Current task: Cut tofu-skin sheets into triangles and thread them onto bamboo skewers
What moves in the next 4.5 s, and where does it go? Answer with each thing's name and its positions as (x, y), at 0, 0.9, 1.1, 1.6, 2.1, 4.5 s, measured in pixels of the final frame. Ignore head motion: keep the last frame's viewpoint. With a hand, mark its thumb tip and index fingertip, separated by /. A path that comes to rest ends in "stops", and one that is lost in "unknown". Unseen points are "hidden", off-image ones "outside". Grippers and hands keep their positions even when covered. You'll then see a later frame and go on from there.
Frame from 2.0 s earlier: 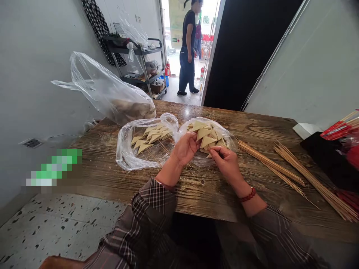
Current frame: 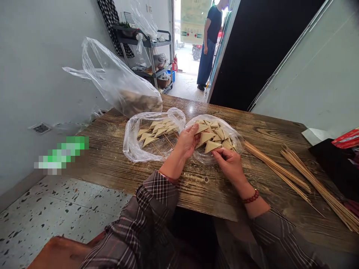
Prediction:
bamboo skewer with three tofu-skin triangles: (209, 142) (209, 142) (209, 143) (211, 142) (209, 142) (142, 141)
left hand: (200, 123)/(204, 124) (204, 127)/(208, 126) (205, 128)/(208, 127) (209, 130)/(212, 132) (208, 131)/(210, 133) unknown
right hand: (213, 152)/(211, 155) (214, 152)/(212, 156) (214, 152)/(212, 155) (214, 151)/(212, 155) (214, 152)/(211, 154) (195, 120)/(192, 120)

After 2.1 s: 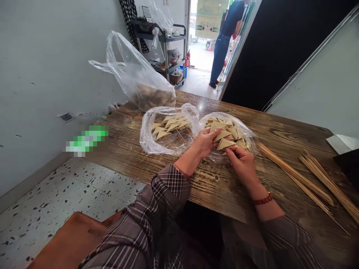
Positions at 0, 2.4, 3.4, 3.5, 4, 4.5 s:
bamboo skewer with three tofu-skin triangles: (223, 140) (156, 133) stops
bamboo skewer: hidden hidden hidden hidden (282, 159) (250, 133)
right hand: (227, 150)/(224, 152) (211, 116)/(208, 116) (268, 153)/(266, 154) (268, 153)/(266, 155) (276, 149)/(272, 146) (252, 129)/(243, 129)

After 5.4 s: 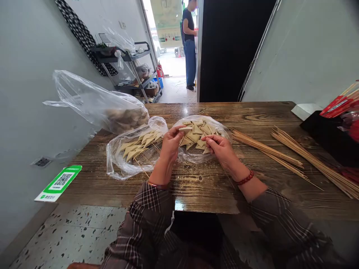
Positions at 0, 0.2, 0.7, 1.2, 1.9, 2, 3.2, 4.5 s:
bamboo skewer: (210, 141) (208, 142) (206, 144) (204, 145) stops
tofu-skin triangle: (186, 129) (190, 130) (196, 132) (190, 132) (189, 132) (189, 132) (194, 134) (198, 137)
left hand: (185, 132)/(186, 128) (190, 133)/(190, 128) (197, 137)/(195, 126) (188, 133)/(188, 128) (187, 132)/(187, 129) (187, 132)/(187, 129) (194, 133)/(192, 128) (196, 134)/(202, 134)
right hand: (205, 140)/(202, 141) (203, 140)/(199, 140) (201, 144)/(195, 143) (201, 147)/(195, 143) (201, 148)/(195, 143) (201, 148)/(195, 143) (202, 146)/(196, 142) (200, 146)/(198, 149)

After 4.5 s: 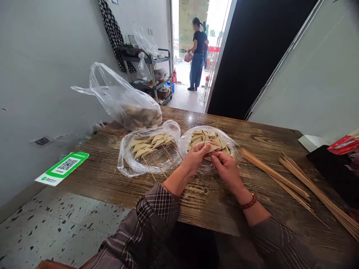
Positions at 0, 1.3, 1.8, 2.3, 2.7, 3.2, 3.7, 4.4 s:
bamboo skewer: (214, 155) hidden (224, 151) (222, 153) (217, 157) (214, 159) stops
tofu-skin triangle: (212, 147) hidden (222, 141) (218, 144) (211, 149) (209, 154) stops
tofu-skin triangle: hidden hidden (196, 147) (198, 145) (197, 139) stops
left hand: (212, 144)/(216, 145) (198, 145)/(199, 141) (196, 152)/(195, 146) (202, 139)/(197, 141) (201, 140)/(199, 138) (190, 136)/(193, 134) (191, 136)/(193, 135) (195, 136)/(195, 136)

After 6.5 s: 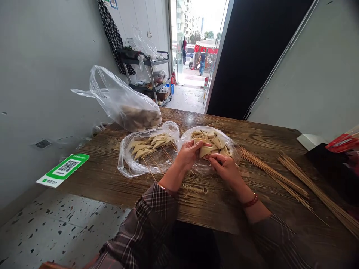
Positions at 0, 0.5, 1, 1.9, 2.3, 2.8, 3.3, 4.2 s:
bamboo skewer: (210, 157) (211, 156) (212, 159) (222, 151) (220, 153) (221, 152) (222, 152) (212, 162)
tofu-skin triangle: (206, 151) (205, 150) (210, 153) (220, 145) (218, 148) (219, 147) (219, 146) (209, 157)
tofu-skin triangle: (201, 142) (201, 142) (206, 145) (217, 138) (215, 140) (217, 139) (216, 138) (203, 150)
tofu-skin triangle: hidden hidden hidden hidden hidden (206, 143) (195, 137) (190, 135)
left hand: (206, 141)/(206, 144) (205, 139)/(206, 140) (210, 143)/(211, 146) (201, 150)/(205, 144) (208, 153)/(205, 149) (208, 155)/(210, 154) (196, 139)/(191, 138) (187, 136)/(190, 131)
right hand: (209, 159)/(205, 161) (210, 158)/(206, 161) (211, 157)/(212, 165) (221, 150)/(219, 156) (219, 152)/(218, 159) (222, 153)/(219, 158) (221, 152)/(217, 158) (212, 161)/(213, 168)

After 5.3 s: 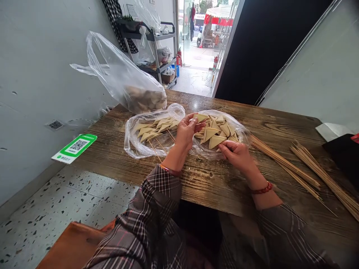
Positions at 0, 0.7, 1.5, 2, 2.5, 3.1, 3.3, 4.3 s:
bamboo skewer: (219, 146) (218, 146) (218, 146) (217, 146) (217, 144) (216, 142) (215, 142) (200, 133)
tofu-skin triangle: (215, 141) (215, 142) (214, 142) (214, 142) (214, 140) (213, 136) (211, 136) (196, 131)
tofu-skin triangle: (210, 134) (209, 134) (209, 134) (208, 134) (209, 132) (208, 128) (207, 128) (189, 124)
tofu-skin triangle: (201, 118) (202, 120) (204, 122) (205, 123) (205, 123) (201, 120) (200, 120) (180, 117)
left hand: (198, 118)/(198, 114) (198, 116)/(202, 116) (204, 117)/(208, 120) (206, 119)/(209, 121) (204, 117)/(209, 118) (208, 122)/(212, 121) (207, 122)/(212, 120) (218, 132)/(220, 133)
right hand: (219, 145)/(221, 155) (217, 146)/(219, 155) (217, 147)/(218, 155) (216, 146)/(218, 155) (216, 145)/(217, 153) (215, 144)/(213, 147) (216, 144)/(213, 148) (200, 140)/(199, 139)

